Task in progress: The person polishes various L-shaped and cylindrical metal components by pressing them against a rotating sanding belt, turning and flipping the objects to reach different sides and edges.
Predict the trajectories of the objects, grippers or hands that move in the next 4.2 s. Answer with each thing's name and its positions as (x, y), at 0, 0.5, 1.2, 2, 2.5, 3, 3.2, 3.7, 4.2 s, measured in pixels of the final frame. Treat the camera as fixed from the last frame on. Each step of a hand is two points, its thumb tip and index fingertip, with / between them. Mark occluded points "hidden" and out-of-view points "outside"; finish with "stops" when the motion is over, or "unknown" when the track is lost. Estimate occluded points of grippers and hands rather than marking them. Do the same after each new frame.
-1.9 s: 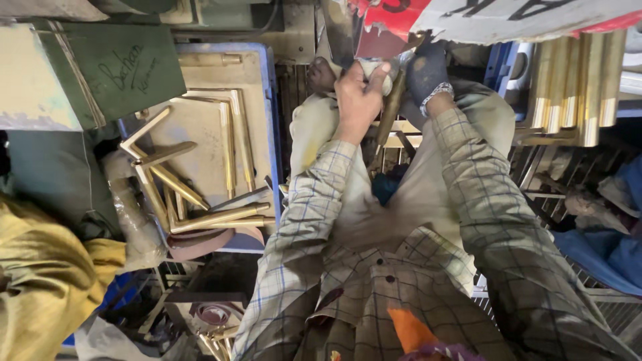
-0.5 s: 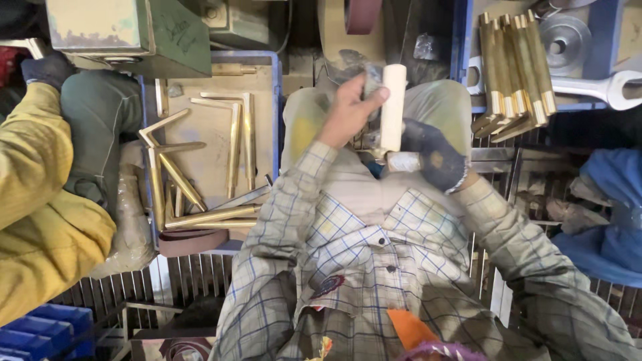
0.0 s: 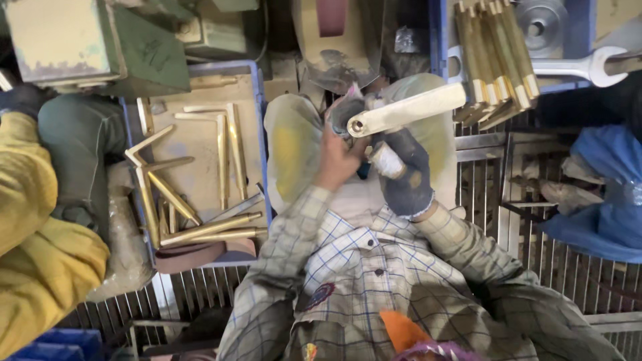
L-shaped brass lever handle: (401, 112) (369, 110) (339, 47) (323, 39) (330, 35) (330, 38) (331, 34) (332, 44) (387, 118)
grey cloth pad: (345, 113) (323, 96) (337, 68) (324, 68) (330, 63) (330, 66) (331, 64) (329, 70) (343, 120)
left hand: (365, 136)/(358, 104) (353, 115)/(345, 89) (339, 67)/(335, 60) (324, 61)/(320, 57) (329, 58)/(322, 53) (329, 62)/(325, 61) (330, 61)/(328, 59) (327, 64)/(321, 64) (358, 132)/(338, 102)
right hand: (377, 148)/(372, 135) (388, 134)/(395, 103) (362, 48)/(369, 37) (341, 34)/(344, 31) (346, 31)/(346, 20) (347, 35)/(350, 25) (353, 39)/(354, 30) (353, 48)/(355, 45) (369, 140)/(368, 115)

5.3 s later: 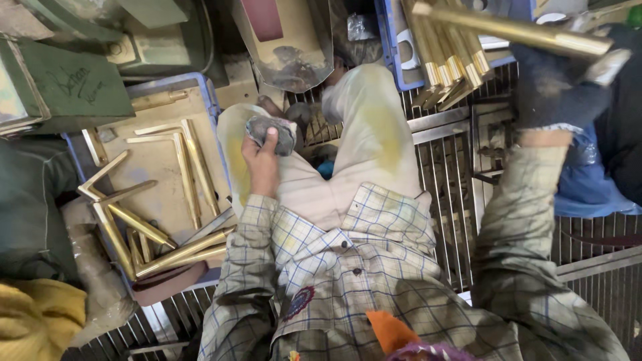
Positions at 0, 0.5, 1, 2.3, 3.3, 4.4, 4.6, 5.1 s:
L-shaped brass lever handle: (512, 30) (472, 38) (476, 34) hidden hidden hidden hidden hidden
L-shaped brass lever handle: (198, 158) (198, 158) (198, 158) (198, 158) (198, 158) (200, 179) (213, 165) (302, 92)
grey cloth pad: (272, 133) (278, 133) (279, 129) (298, 155) (189, 205) (187, 208) (200, 214) (222, 189)
left hand: (272, 130)/(270, 123) (280, 130)/(276, 124) (282, 126)/(270, 115) (332, 167)/(330, 161) (163, 181)/(161, 182) (198, 197)/(201, 198) (220, 204)/(214, 200) (194, 176)/(201, 173)
right hand: (595, 58)/(582, 31) (474, 54)/(486, 58) (499, 56)/(460, 44) (333, 149)/(315, 144) (323, 129)/(304, 129) (299, 144)/(288, 137) (255, 180)/(241, 161) (298, 154)/(298, 131)

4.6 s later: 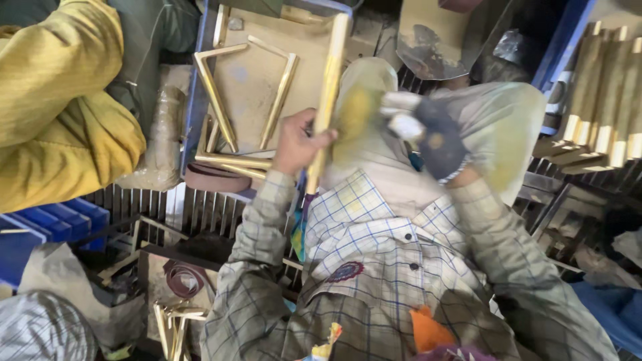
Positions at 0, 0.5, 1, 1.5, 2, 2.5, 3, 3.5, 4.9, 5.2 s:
L-shaped brass lever handle: (327, 95) (471, 65) (447, 105) (465, 97) (445, 39) (445, 34) (444, 35) (450, 36) (487, 40) (495, 62)
grey cloth pad: (311, 130) (327, 122) (387, 84) (419, 81) (408, 33) (420, 26) (420, 22) (428, 21) (448, 31) (452, 48)
left hand: (334, 131)/(328, 124) (312, 95)/(317, 96) (364, 89)/(386, 63) (425, 99)/(433, 66) (415, 34)/(417, 31) (420, 15)/(421, 15) (421, 11)/(423, 11) (428, 10)/(430, 12) (459, 18)/(461, 18) (456, 46)/(461, 40)
right hand: (401, 121)/(394, 97) (463, 116)/(480, 94) (459, 131)/(471, 102) (486, 95)/(506, 84) (470, 37)/(483, 30) (469, 38)/(474, 32) (474, 38)/(478, 28) (478, 38)/(481, 31) (513, 41)/(518, 38) (522, 58)/(522, 52)

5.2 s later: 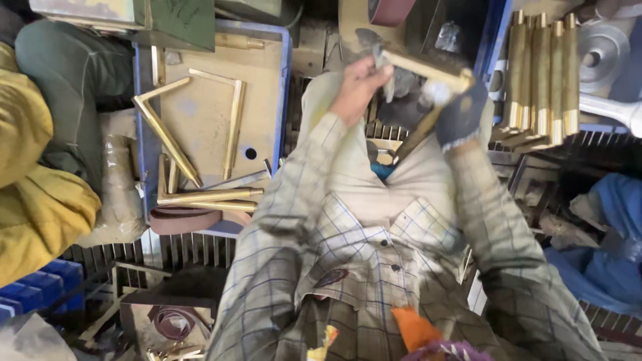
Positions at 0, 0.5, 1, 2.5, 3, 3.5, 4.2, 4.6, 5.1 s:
L-shaped brass lever handle: (433, 72) (409, 142) (418, 130) (423, 40) (395, 30) (383, 28) (419, 34) (425, 35) (422, 92)
grey cloth pad: (386, 72) (352, 135) (356, 132) (382, 48) (366, 40) (358, 37) (385, 43) (394, 47) (368, 83)
left hand: (389, 71)/(394, 63) (352, 151)/(369, 114) (364, 157)/(375, 118) (384, 32)/(388, 32) (356, 26)/(359, 28) (347, 23)/(351, 21) (375, 29)/(377, 28) (384, 31)/(387, 30) (378, 93)/(385, 70)
right hand: (450, 80)/(450, 71) (433, 159)/(434, 125) (436, 136)/(440, 108) (440, 54)/(452, 44) (417, 43)/(423, 35) (407, 43)/(412, 40) (436, 51)/(445, 41) (444, 51)/(449, 45) (450, 102)/(465, 82)

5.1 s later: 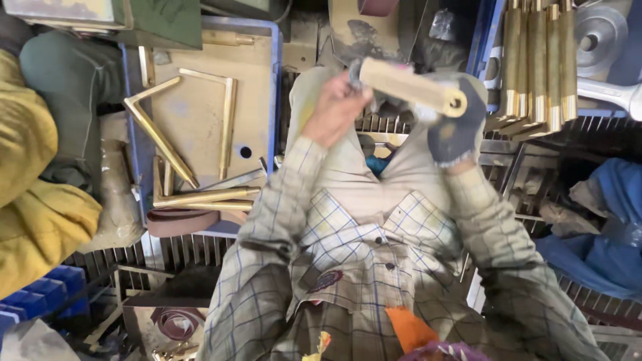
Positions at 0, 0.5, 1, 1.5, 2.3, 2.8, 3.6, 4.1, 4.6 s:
L-shaped brass lever handle: (413, 88) (411, 138) (394, 68) (380, 31) (389, 35) (424, 39) (404, 37) (386, 33) (418, 35)
grey cloth pad: (361, 80) (348, 134) (355, 83) (353, 44) (363, 41) (396, 43) (373, 42) (357, 39) (386, 43)
left hand: (371, 90)/(377, 68) (357, 151)/(367, 123) (353, 89)/(357, 74) (345, 34)/(347, 35) (354, 28)/(354, 28) (384, 29)/(387, 25) (365, 29)/(366, 28) (349, 26)/(351, 24) (377, 28)/(378, 25)
right hand: (441, 97)/(456, 77) (423, 137)/(434, 117) (419, 76)/(424, 58) (399, 49)/(403, 41) (412, 58)/(414, 48) (442, 64)/(449, 56) (424, 59)/(426, 53) (410, 59)/(413, 54) (435, 56)/(439, 46)

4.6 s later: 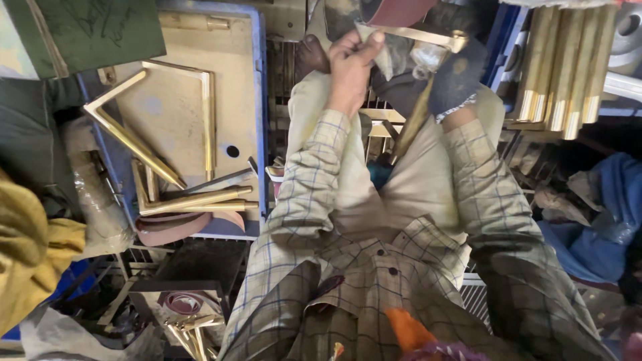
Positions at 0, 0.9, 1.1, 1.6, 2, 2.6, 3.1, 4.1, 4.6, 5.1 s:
L-shaped brass lever handle: (426, 37) (419, 34) (423, 42) (411, 213) (400, 226) (420, 214) (388, 109) (381, 49) (391, 106) (394, 109)
grey cloth pad: (388, 53) (381, 52) (387, 63) (356, 186) (343, 213) (362, 227) (365, 145) (380, 75) (391, 66) (387, 70)
left hand: (378, 36)/(380, 31) (374, 35)/(376, 32) (381, 44)/(384, 40) (364, 204)/(379, 179) (344, 227)/(359, 202) (373, 249)/(381, 222) (372, 156)/(371, 135) (374, 68)/(373, 59) (383, 56)/(384, 52) (383, 62)/(382, 63)
right hand: (444, 57)/(449, 44) (436, 55)/(450, 36) (445, 61)/(457, 39) (409, 233)/(430, 213) (419, 240)/(418, 222) (436, 201)/(442, 176) (399, 94)/(402, 78) (402, 45)/(399, 20) (404, 46)/(405, 37) (409, 49)/(410, 44)

